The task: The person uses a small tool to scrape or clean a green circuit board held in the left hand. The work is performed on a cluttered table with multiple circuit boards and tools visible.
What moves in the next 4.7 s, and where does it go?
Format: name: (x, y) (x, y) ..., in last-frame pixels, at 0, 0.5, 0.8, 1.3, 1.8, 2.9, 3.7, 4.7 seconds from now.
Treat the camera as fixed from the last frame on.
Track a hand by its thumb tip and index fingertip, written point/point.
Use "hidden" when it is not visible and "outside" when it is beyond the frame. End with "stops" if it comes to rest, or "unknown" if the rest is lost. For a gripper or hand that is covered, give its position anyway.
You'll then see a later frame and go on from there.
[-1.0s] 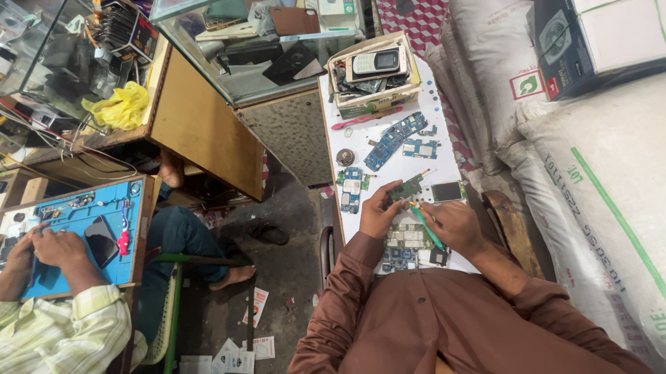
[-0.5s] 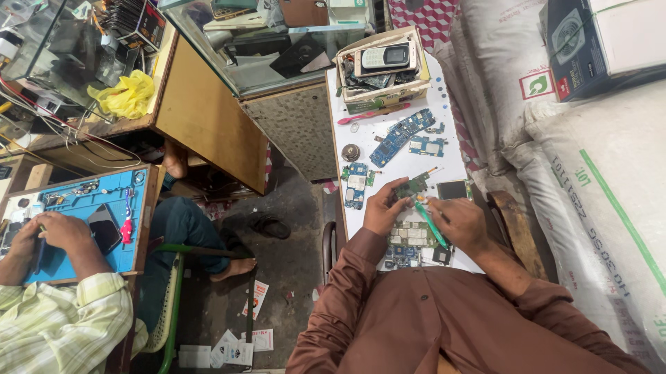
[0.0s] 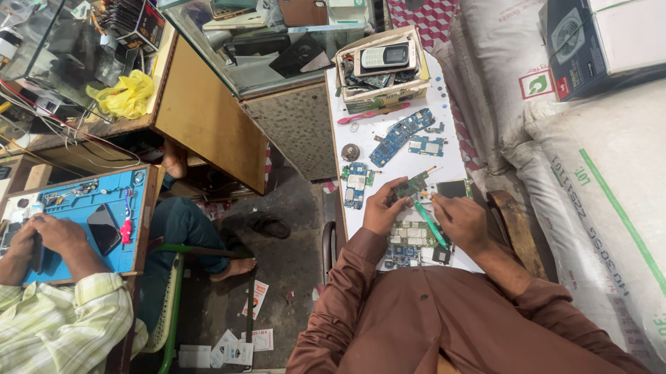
green circuit board: (409, 187) (410, 187) (411, 186) (409, 189) (410, 193) (410, 196) (407, 189) (408, 169)
thin yellow-handled tool: (437, 205) (439, 206) (438, 209) (436, 209) (439, 211) (434, 216) (428, 201) (428, 185)
left hand: (408, 200)/(406, 178) (408, 200)/(406, 178) (407, 200)/(405, 178) (407, 202)/(405, 181) (408, 206)/(405, 184) (408, 210)/(403, 189) (404, 202)/(401, 180) (406, 183)/(403, 161)
right hand: (431, 206)/(432, 196) (430, 206)/(431, 198) (431, 205)/(431, 195) (431, 208)/(431, 198) (431, 210)/(432, 200) (431, 215)/(431, 205) (424, 203)/(424, 189) (426, 189)/(424, 179)

